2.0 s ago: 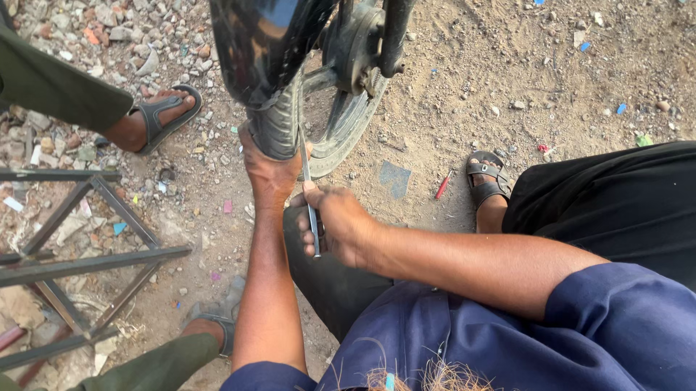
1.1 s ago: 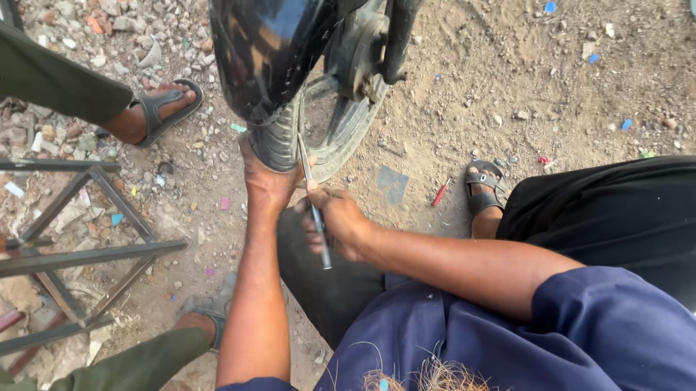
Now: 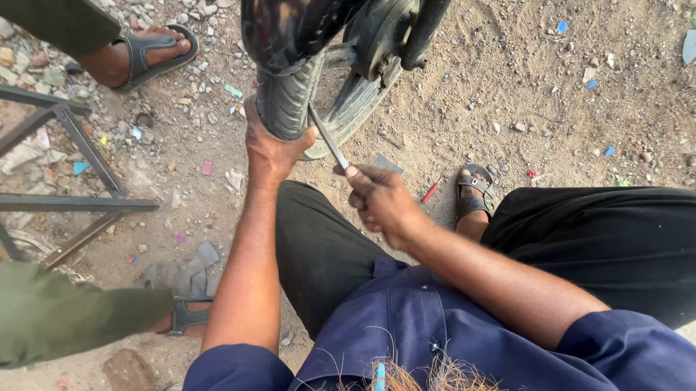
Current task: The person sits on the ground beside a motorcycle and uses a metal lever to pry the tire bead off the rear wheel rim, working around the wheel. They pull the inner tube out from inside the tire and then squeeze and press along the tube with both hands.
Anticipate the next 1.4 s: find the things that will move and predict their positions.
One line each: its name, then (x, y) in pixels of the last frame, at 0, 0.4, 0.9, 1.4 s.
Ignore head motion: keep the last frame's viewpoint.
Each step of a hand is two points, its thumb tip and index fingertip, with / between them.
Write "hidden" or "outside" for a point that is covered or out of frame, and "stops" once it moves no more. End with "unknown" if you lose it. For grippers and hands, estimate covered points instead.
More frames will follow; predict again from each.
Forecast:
motorcycle wheel with black tire: (326, 76) (337, 84) (342, 66) (336, 44)
dark steel tire lever: (339, 159) (336, 172) (324, 163) (274, 137)
left hand: (313, 129)/(262, 93) (338, 139)/(297, 108) (363, 197)/(319, 164) (281, 168)/(265, 138)
right hand: (354, 168)/(339, 172) (338, 173)/(324, 182) (335, 153)/(320, 172) (272, 137)/(274, 67)

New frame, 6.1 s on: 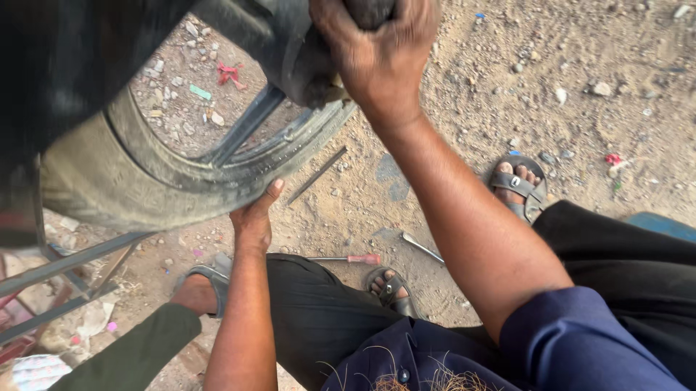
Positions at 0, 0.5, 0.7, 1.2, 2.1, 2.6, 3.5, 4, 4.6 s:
motorcycle wheel with black tire: (217, 119) (239, 140) (287, 116) (312, 33) (293, 80) (283, 103) (270, 136) (271, 116) (301, 59)
dark steel tire lever: (318, 175) (318, 175) (318, 175) hidden hidden (362, 185) (285, 248) (262, 266) (237, 220)
left hand: (280, 185)/(256, 167) (294, 188)/(271, 167) (305, 173)/(277, 150) (288, 140)/(206, 136) unknown
right hand: (314, 11)/outside (359, 12)/outside outside outside (344, 164)/(329, 148) (388, 167)/(398, 173) (330, 207)/(326, 226) (290, 188)/(289, 217) (313, 142)/(293, 90)

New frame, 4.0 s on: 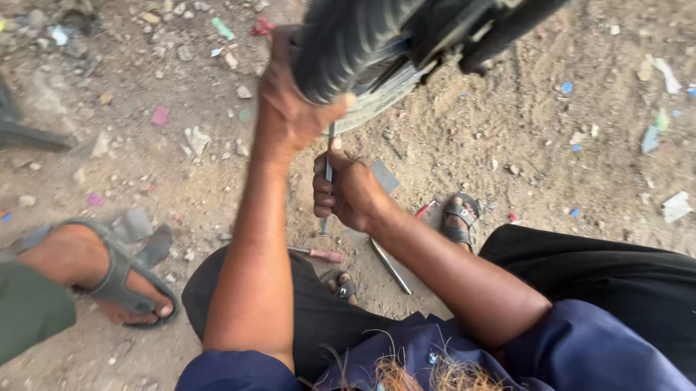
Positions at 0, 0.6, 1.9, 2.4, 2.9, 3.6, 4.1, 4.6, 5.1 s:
motorcycle wheel with black tire: (375, 54) (341, 55) (292, 43) (307, 56) (347, 53) (358, 51) outside (373, 26) (359, 81)
dark steel tire lever: (328, 174) (290, 133) (276, 122) (196, 112) (227, 132) (305, 122) (427, 44) (352, 75) hidden
left hand: (348, 92)/(304, 33) (288, 165)/(290, 169) (271, 140)/(274, 136) (209, 136)/(212, 136) (248, 150)/(241, 152) (313, 129)/(303, 133) (405, 111)/(421, 100) (311, 83)/(263, 49) (277, 101)/(271, 100)
right hand: (326, 137)/(315, 163) (316, 127)/(321, 74) (389, 60)/(374, 60) (504, 46)/(481, 36) (527, 5)/outside (538, 17)/(528, 9) (430, 102)/(410, 90) (349, 124)/(364, 79) (443, 60)/(446, 30)

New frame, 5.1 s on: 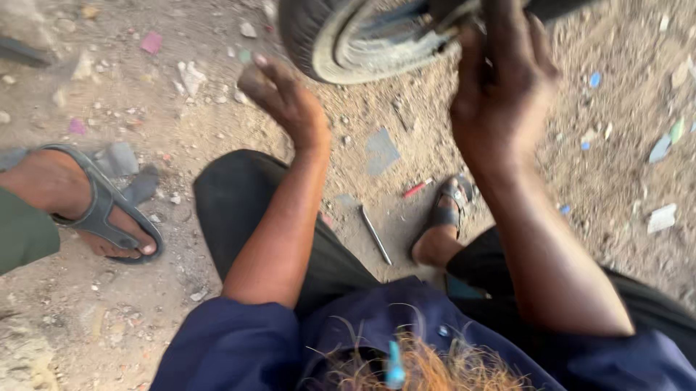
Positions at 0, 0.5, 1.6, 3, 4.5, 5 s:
motorcycle wheel with black tire: (375, 33) (375, 33) (375, 33) (394, 0) (394, 2) (397, 8)
dark steel tire lever: hidden hidden outside (425, 2) outside outside
shiny tire lever with a flat tip: (375, 234) (376, 234) (316, 108) (335, 57) (316, 123) (307, 101)
left hand: (283, 48)/(277, 45) (371, 212)/(372, 210) (314, 115)/(304, 94) (312, 89)/(311, 96) (306, 114)/(299, 99) (296, 92)/(289, 103)
right hand: (477, 39)/(488, 3) (445, 57)/(456, 69) (415, 49)/outside (416, 5)/outside outside outside

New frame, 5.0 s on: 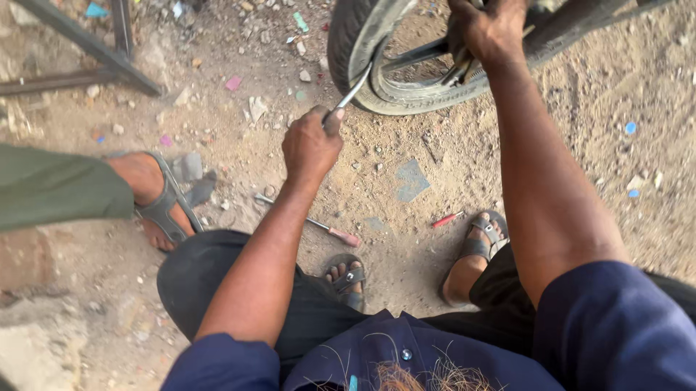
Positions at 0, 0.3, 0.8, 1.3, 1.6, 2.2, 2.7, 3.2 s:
motorcycle wheel with black tire: (424, 54) (419, 59) (425, 55) (437, 51) (442, 58) (434, 64) (442, 38) (420, 40)
dark steel tire lever: outside outside outside (503, 14) (503, 43) hidden hidden (470, 55)
shiny tire lever with a flat tip: (343, 103) (340, 96) (337, 94) (355, 110) (394, 102) (352, 159) (318, 33) (318, 33)
left hand: (337, 117)/(331, 128) (331, 108)/(323, 115) (359, 100)/(339, 109) (377, 135)/(371, 155) (420, 117)/(440, 142) (396, 167)/(362, 148) (395, 105)/(354, 63) (374, 102)/(337, 32)
right hand: outside/(469, 7) (458, 8)/outside outside (484, 9)/outside (487, 41)/outside (485, 29)/outside outside (484, 32)/(465, 47)

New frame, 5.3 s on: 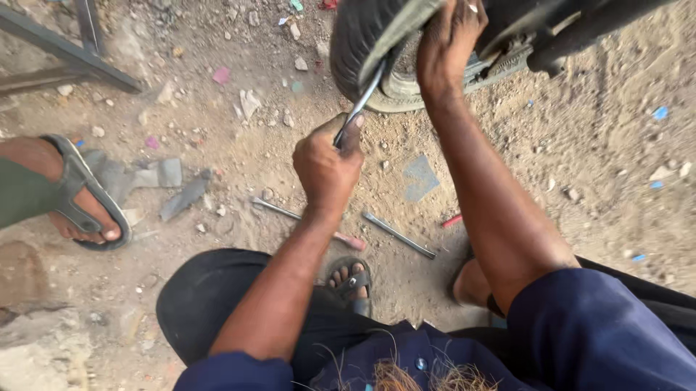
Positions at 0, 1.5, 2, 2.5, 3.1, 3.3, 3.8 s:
motorcycle wheel with black tire: (419, 52) (457, 40) (457, 28) (433, 50) (412, 68) (410, 70) (405, 69)
shiny tire lever with a flat tip: (360, 103) (397, 193) (397, 193) (406, 197) (382, 139) (372, 134) (371, 122)
left hand: (352, 113)/(348, 119) (409, 112)/(350, 54) (466, 44)/outside unknown

